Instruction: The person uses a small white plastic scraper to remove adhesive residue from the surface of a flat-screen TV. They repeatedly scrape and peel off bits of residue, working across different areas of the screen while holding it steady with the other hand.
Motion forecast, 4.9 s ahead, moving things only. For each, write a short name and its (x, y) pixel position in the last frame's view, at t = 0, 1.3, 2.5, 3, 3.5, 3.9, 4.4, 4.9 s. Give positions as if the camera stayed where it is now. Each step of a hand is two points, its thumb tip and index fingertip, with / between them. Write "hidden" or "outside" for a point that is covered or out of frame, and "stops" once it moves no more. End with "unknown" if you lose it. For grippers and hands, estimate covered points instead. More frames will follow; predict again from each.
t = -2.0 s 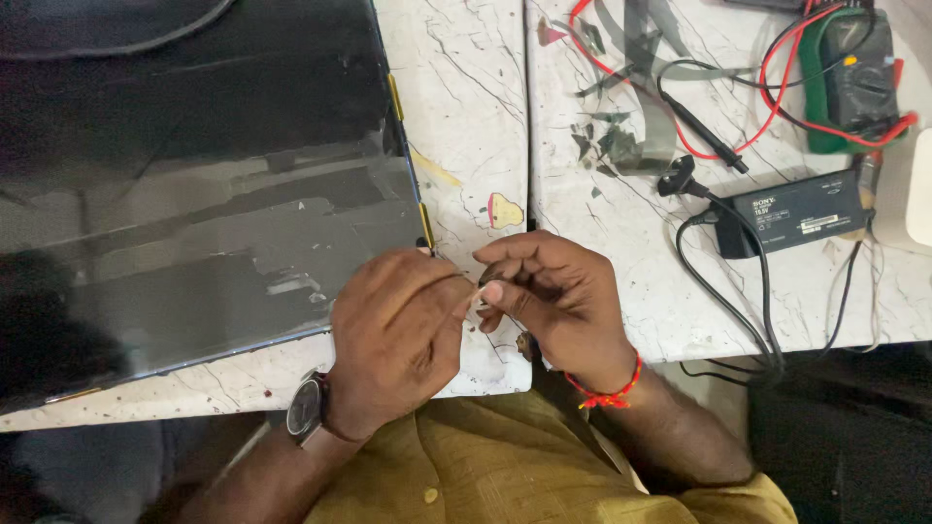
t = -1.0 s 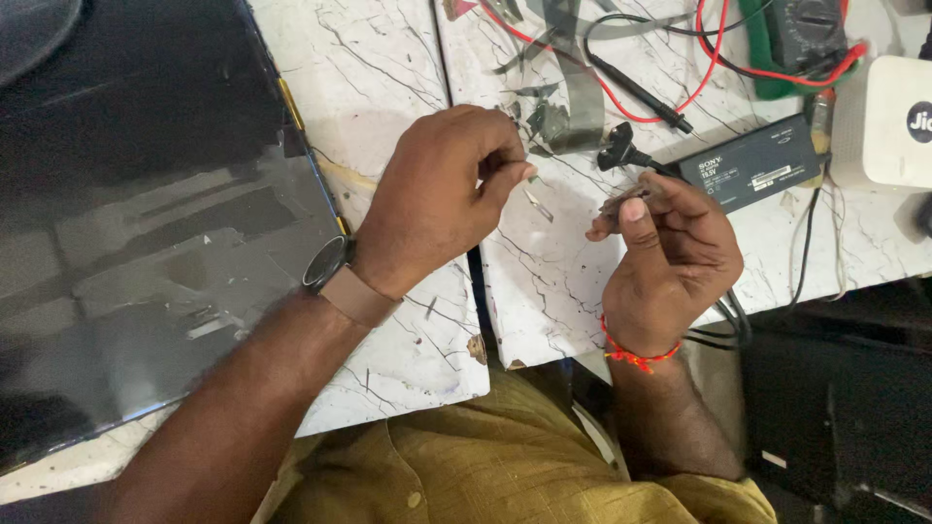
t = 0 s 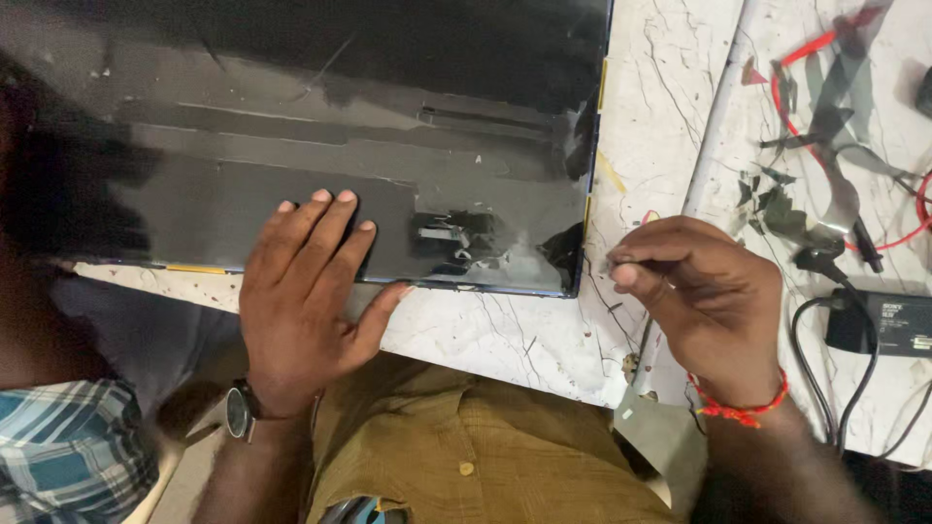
double-edge razor blade: (615, 266) (408, 180) (399, 182) stops
left hand: (407, 285)/(367, 234) (314, 319)/(309, 252) (314, 309)/(308, 249) (315, 303)/(303, 247) (306, 306)/(296, 256) (306, 306)/(296, 256) (310, 304)/(301, 252) (314, 305)/(303, 252)
right hand: (626, 278)/(625, 260) (406, 177)/(416, 179) (410, 182)/(411, 191) (401, 181)/(408, 189) (400, 191)/(413, 192) (395, 187)/(405, 189) (411, 184)/(410, 191) (407, 183)/(408, 191)

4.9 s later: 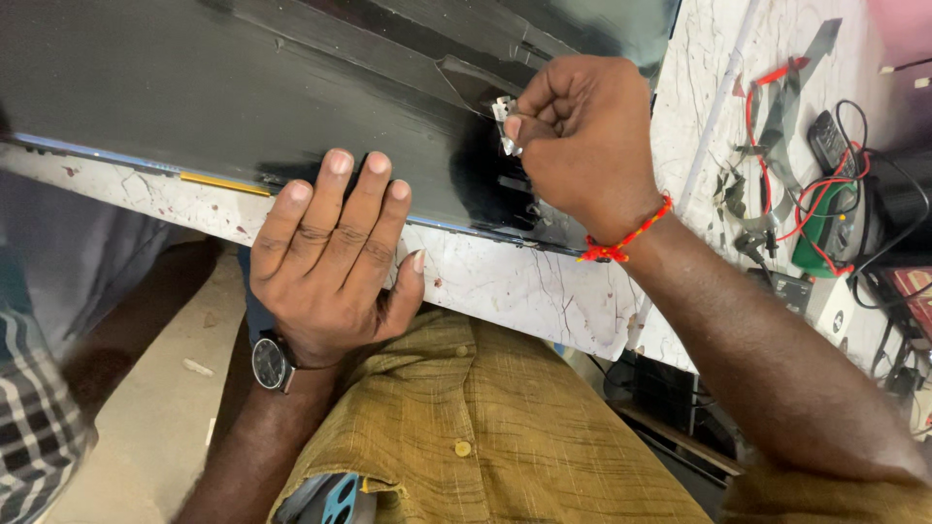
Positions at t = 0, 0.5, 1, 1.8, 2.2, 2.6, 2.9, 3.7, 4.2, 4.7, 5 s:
double-edge razor blade: (505, 125) (506, 127) (506, 128) (505, 126) (503, 125) (507, 119) (505, 117) (492, 112) (488, 108) (503, 111) (505, 111)
right hand: (514, 120)/(523, 129) (517, 122)/(522, 131) (515, 124)/(519, 131) (516, 118)/(516, 121) (516, 117)/(512, 117) (515, 118)/(517, 114) (502, 114)/(511, 114) (507, 108)/(501, 101) (511, 108)/(501, 100) (507, 130)/(511, 106) (500, 133)/(508, 110)

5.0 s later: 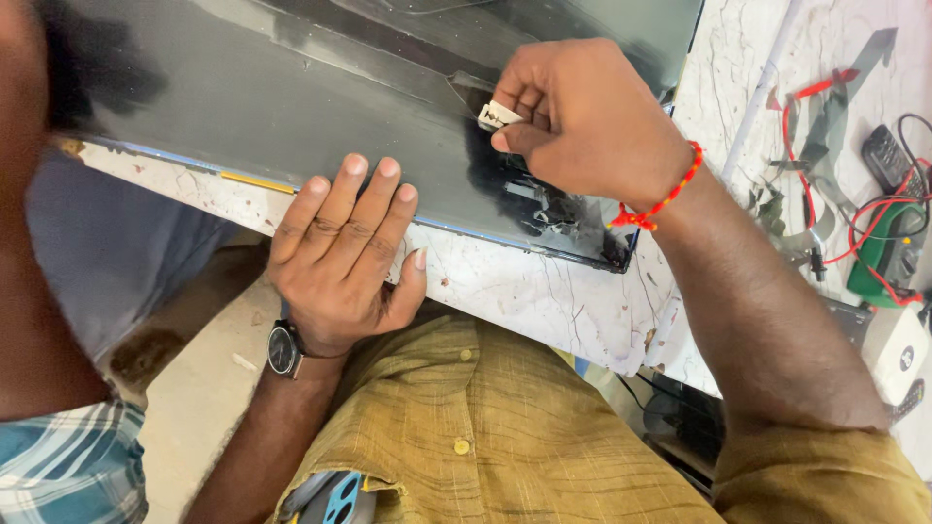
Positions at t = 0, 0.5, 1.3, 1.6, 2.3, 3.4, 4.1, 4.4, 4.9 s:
double-edge razor blade: (498, 118) (494, 119) (495, 120) (571, 93) (698, 107) stops
strip of dark screen film: hidden hidden hidden (487, 109) (487, 109) (482, 136) (503, 138) (513, 137) (569, 135)
left hand: (414, 243)/(407, 190) (411, 242)/(406, 186) (415, 244)/(408, 189) (436, 241)/(423, 188) (553, 161)/(559, 149) (528, 136)/(546, 144) (521, 133)/(545, 144) (509, 130)/(537, 142) (560, 177)/(589, 110)
right hand: (499, 140)/(507, 119) (515, 136)/(512, 130) (505, 124)/(510, 125) (603, 93)/(610, 101) (721, 128)/(736, 95) (657, 146)/(657, 102) (656, 141)/(658, 99) (652, 141)/(655, 101) (636, 150)/(657, 95)

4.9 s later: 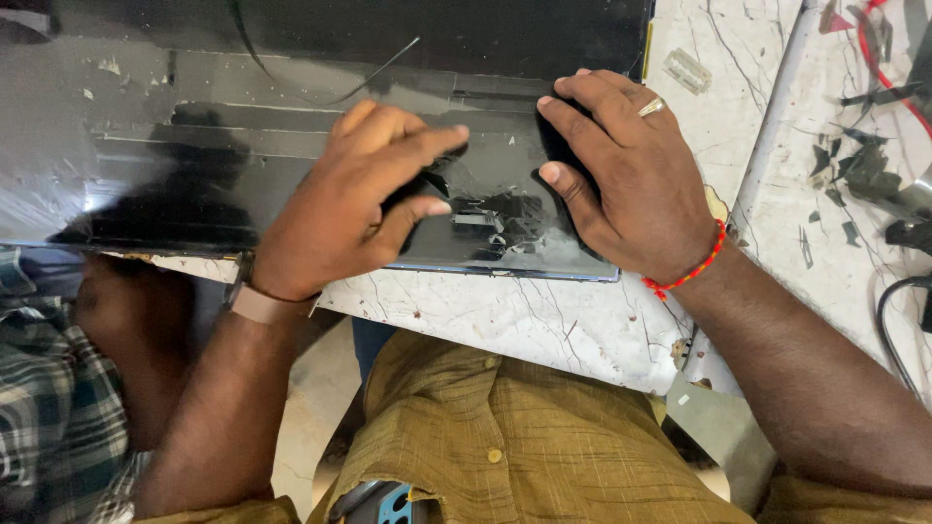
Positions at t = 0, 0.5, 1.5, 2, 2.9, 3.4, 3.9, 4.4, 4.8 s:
strip of dark screen film: (441, 178) (439, 195) (233, 161) outside (309, 222) (535, 203) outside outside hidden
left hand: (444, 218)/(457, 148) (420, 194)/(436, 204) (115, 132)/(148, 130) outside (218, 213)/(186, 177) (460, 228)/(450, 173) (436, 253)/(413, 208) (424, 256)/(401, 219) (427, 246)/(411, 228)
right hand: (540, 167)/(547, 105) (535, 171)/(545, 102) (533, 172)/(534, 101) (522, 185)/(519, 112) (574, 299)/(593, 136) (611, 224)/(609, 209) outside outside outside

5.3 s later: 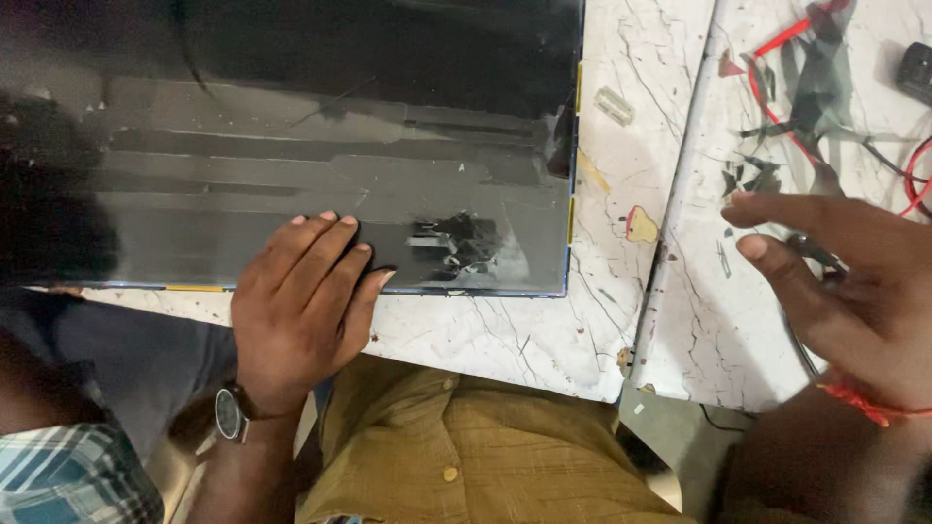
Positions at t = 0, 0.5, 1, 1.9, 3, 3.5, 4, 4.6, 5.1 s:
double-edge razor blade: (615, 106) (615, 106) (615, 106) (610, 110) (445, 219) (440, 222) (433, 222) (432, 222) (425, 221)
left hand: (387, 270)/(366, 248) (389, 282)/(369, 253) (379, 299)/(355, 268) (327, 320)/(309, 261) (302, 325)/(306, 258) (305, 322)/(309, 254) (307, 319)/(310, 252) stops
right hand: (753, 246)/(742, 210) (824, 240)/(843, 212) (726, 252)/(735, 228) (594, 121)/(607, 93) (430, 218)/(442, 220) (428, 221)/(434, 224) (423, 221)/(425, 221) (418, 216)/(419, 219) (413, 212)/(421, 222)

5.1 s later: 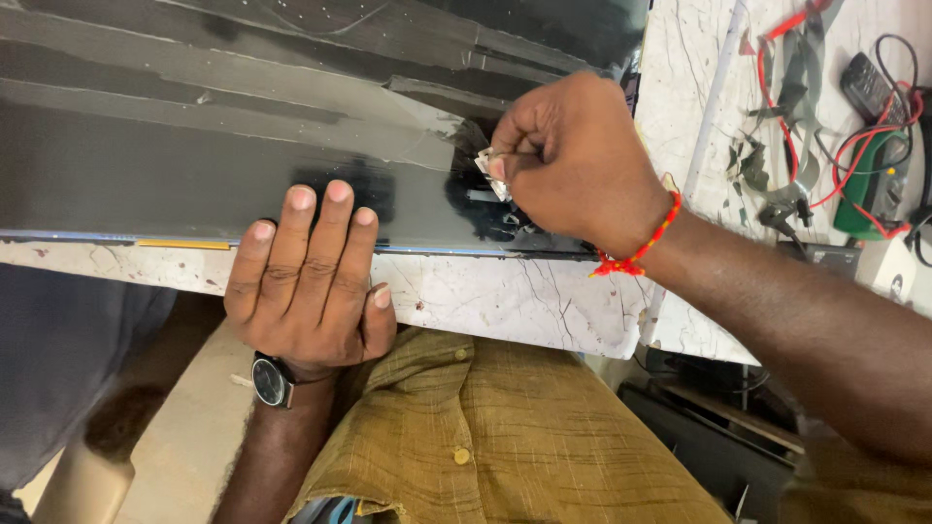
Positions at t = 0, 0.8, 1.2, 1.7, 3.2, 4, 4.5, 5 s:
double-edge razor blade: (492, 173) (475, 186) (468, 186) (462, 182) (460, 183) (500, 189) (683, 134) (661, 140)
left hand: (375, 281)/(366, 203) (378, 282)/(344, 206) (376, 280)/(345, 205) (377, 272)/(347, 204) (379, 268)/(351, 202) (426, 251)/(387, 207) (520, 228)/(521, 170) (524, 205)/(522, 199)
right hand: (494, 161)/(505, 174) (474, 182)/(474, 182) (491, 178)/(479, 189) (470, 173)/(479, 186) (483, 185)/(469, 172) (513, 192)/(509, 183) (696, 121)/(689, 115) (682, 135)/(668, 122)

